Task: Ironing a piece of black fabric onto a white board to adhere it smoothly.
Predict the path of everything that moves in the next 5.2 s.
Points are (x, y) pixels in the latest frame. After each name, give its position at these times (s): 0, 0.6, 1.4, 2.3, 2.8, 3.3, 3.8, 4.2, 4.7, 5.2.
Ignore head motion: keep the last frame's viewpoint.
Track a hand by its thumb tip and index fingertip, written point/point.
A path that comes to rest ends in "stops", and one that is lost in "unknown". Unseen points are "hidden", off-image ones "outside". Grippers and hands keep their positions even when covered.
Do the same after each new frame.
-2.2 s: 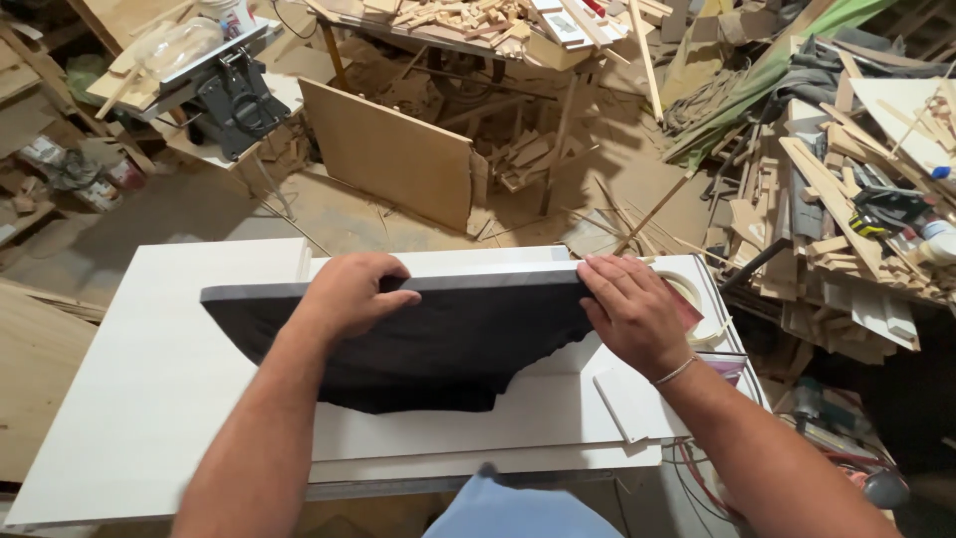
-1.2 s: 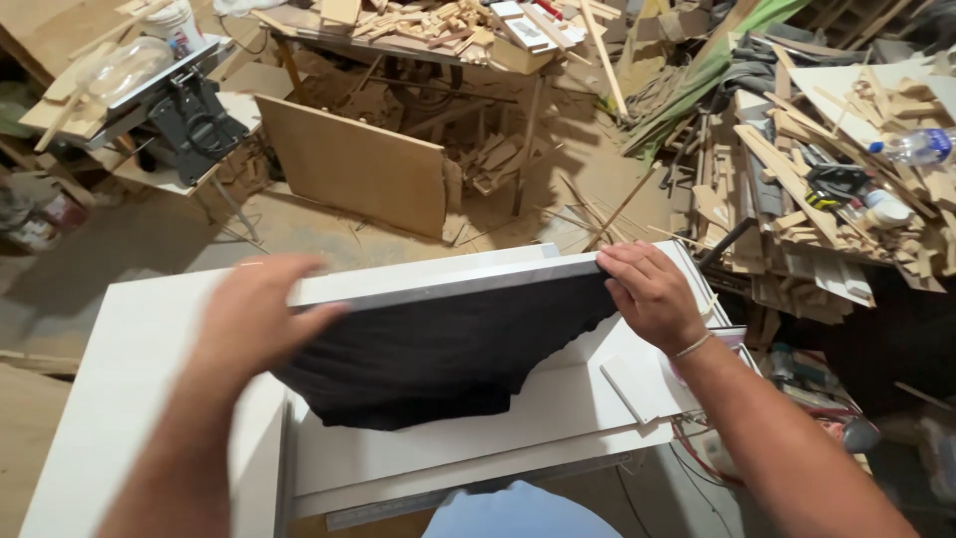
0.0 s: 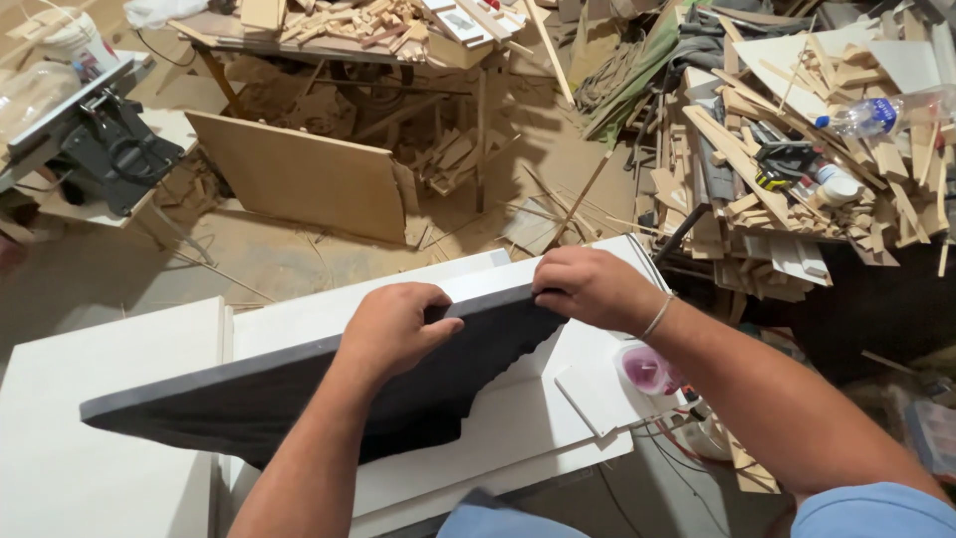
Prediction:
pink clothes iron: (647, 368) (647, 368) (654, 350) (551, 300) (506, 307) (526, 300) stops
black fabric: (381, 392) (408, 387) (416, 385) (289, 411) (273, 411) stops
white board panel: (329, 339) (337, 346) (454, 305) (319, 347) (320, 345) (334, 339) stops
left hand: (454, 320)/(449, 305) (455, 331)/(453, 303) (450, 329)/(439, 312) (452, 334)/(450, 314) (454, 333)/(446, 321) (457, 339)/(443, 324) (455, 340)/(441, 320) (459, 340)/(443, 322) (458, 339)/(444, 320) (470, 341)/(443, 320)
right hand: (536, 299)/(539, 290) (641, 283)/(648, 280) (646, 372)/(656, 375) (544, 272)/(593, 248) (499, 250)/(563, 248) (517, 243)/(570, 243) (519, 242)/(568, 241) stops

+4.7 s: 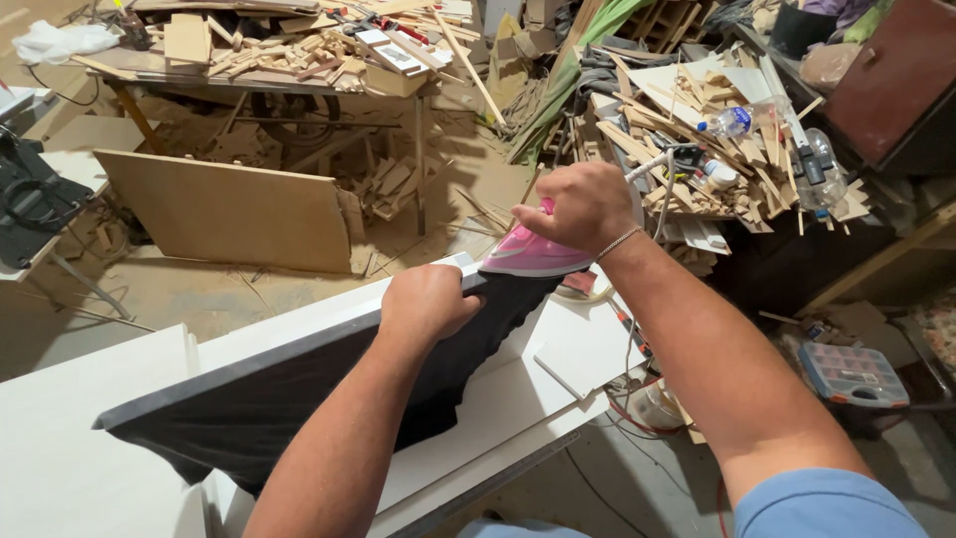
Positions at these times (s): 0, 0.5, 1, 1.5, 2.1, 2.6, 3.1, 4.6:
black fabric: (309, 398) (308, 398) (309, 397) (306, 396) (308, 398) (307, 398) (307, 397) (340, 385)

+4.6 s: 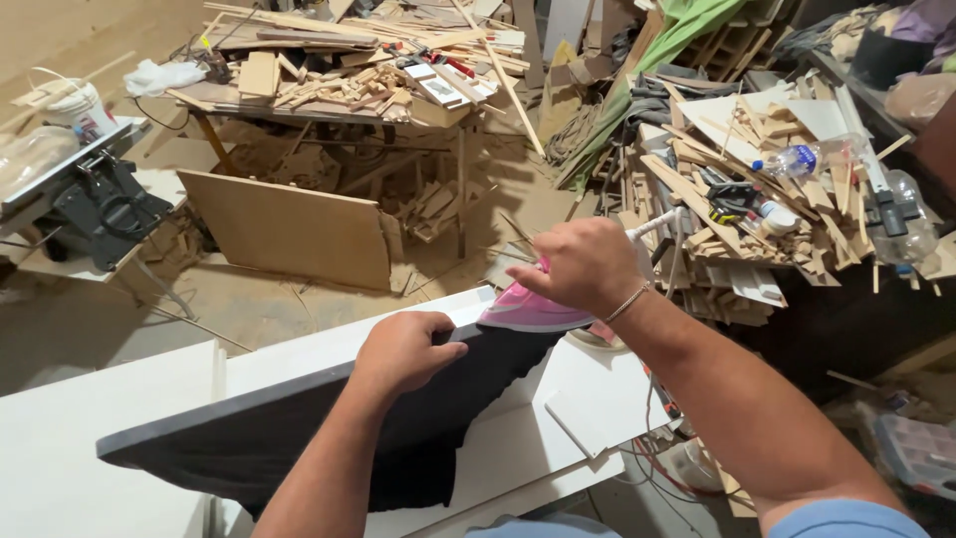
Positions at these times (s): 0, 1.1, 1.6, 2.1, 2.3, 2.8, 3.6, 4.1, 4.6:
right hand: (510, 273)/(553, 266) (492, 274)/(535, 265) stops

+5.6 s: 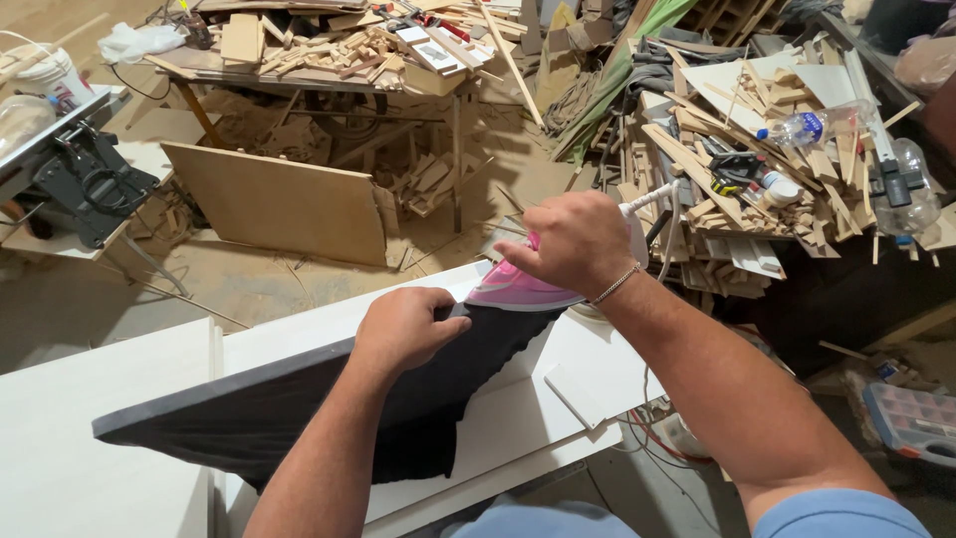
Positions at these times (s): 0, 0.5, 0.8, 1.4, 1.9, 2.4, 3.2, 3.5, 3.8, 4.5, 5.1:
black fabric: (303, 411) (304, 411) (304, 410) (304, 410) (303, 412) (303, 411) (303, 411) (303, 410) (303, 410) (303, 410) (358, 408)
white board panel: (336, 341) (336, 341) (337, 341) (336, 340) (335, 340) (336, 340) (336, 341) (336, 340) (336, 340) (335, 341) (297, 356)
left hand: (461, 326)/(452, 315) (461, 325)/(452, 313) (460, 325)/(452, 311) (461, 325)/(450, 313) (460, 323)/(451, 310) (459, 325)/(452, 313) (461, 325)/(451, 314) (460, 325)/(452, 313) (459, 324)/(450, 313) (459, 323)/(450, 310) (423, 332)/(415, 315)

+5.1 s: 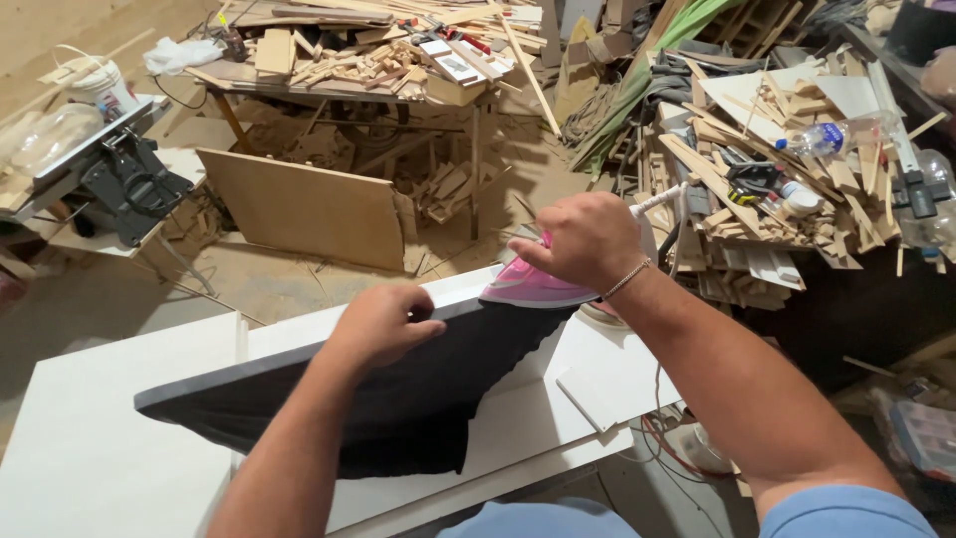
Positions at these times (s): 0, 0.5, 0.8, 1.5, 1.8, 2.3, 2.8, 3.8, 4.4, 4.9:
pink clothes iron: (541, 279) (544, 284) (555, 280) (516, 295) (527, 286) (535, 283) (574, 272) stops
black fabric: (376, 396) (398, 393) (407, 389) (378, 397) (362, 404) (357, 404) (369, 400) (366, 407) stops
white board panel: (321, 344) (417, 317) (425, 314) (421, 316) stops
left hand: (440, 325)/(432, 310) (408, 343)/(394, 335) (406, 343)/(395, 333) (413, 340)/(400, 329) (412, 339)/(405, 326) (410, 342)/(402, 332) (413, 342)/(405, 332) (413, 343)/(407, 333) (410, 346)/(405, 335) (411, 346)/(402, 339)
right hand: (514, 247)/(557, 240) (508, 242)/(562, 246) (520, 240)/(577, 250) (479, 258)/(536, 259) (501, 254)/(550, 247) (512, 254)/(557, 251) (555, 234)/(601, 235) stops

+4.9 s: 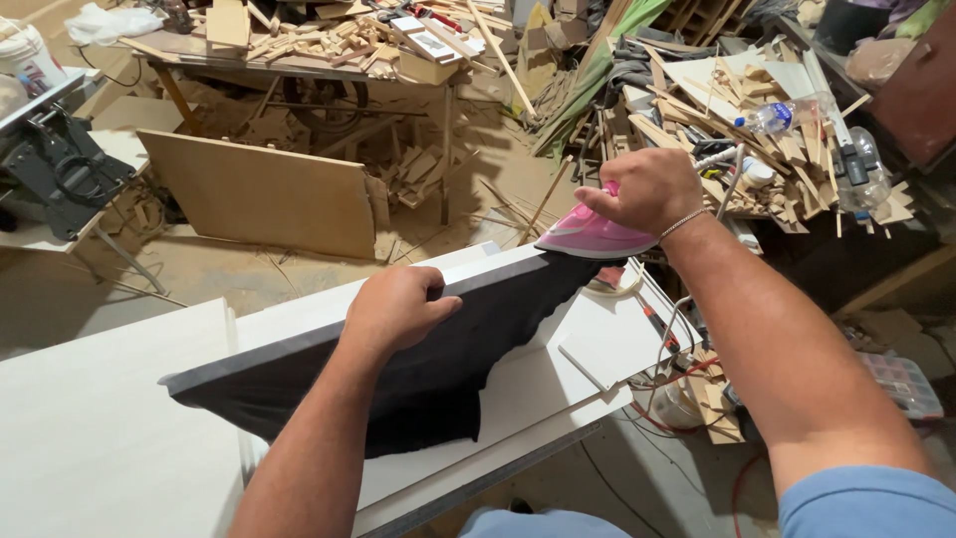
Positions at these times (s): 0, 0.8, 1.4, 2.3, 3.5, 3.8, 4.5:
pink clothes iron: (596, 229) (595, 228) (597, 229) (597, 229) (535, 254) (513, 258) (499, 261)
white board panel: (453, 281) (453, 279) (452, 280) (451, 280) (449, 283) (438, 285) (428, 287)
left hand: (453, 307)/(438, 303) (454, 305)/(442, 288) (451, 309)/(441, 296) (451, 308)/(440, 296) (452, 311)/(439, 264) (456, 314)/(438, 251) (455, 314)/(436, 249)
right hand: (581, 190)/(620, 193) (581, 190)/(619, 192) (581, 187)/(621, 195) (580, 188)/(621, 192) (511, 221)/(553, 217) (487, 226)/(528, 220) (467, 226)/(511, 217)

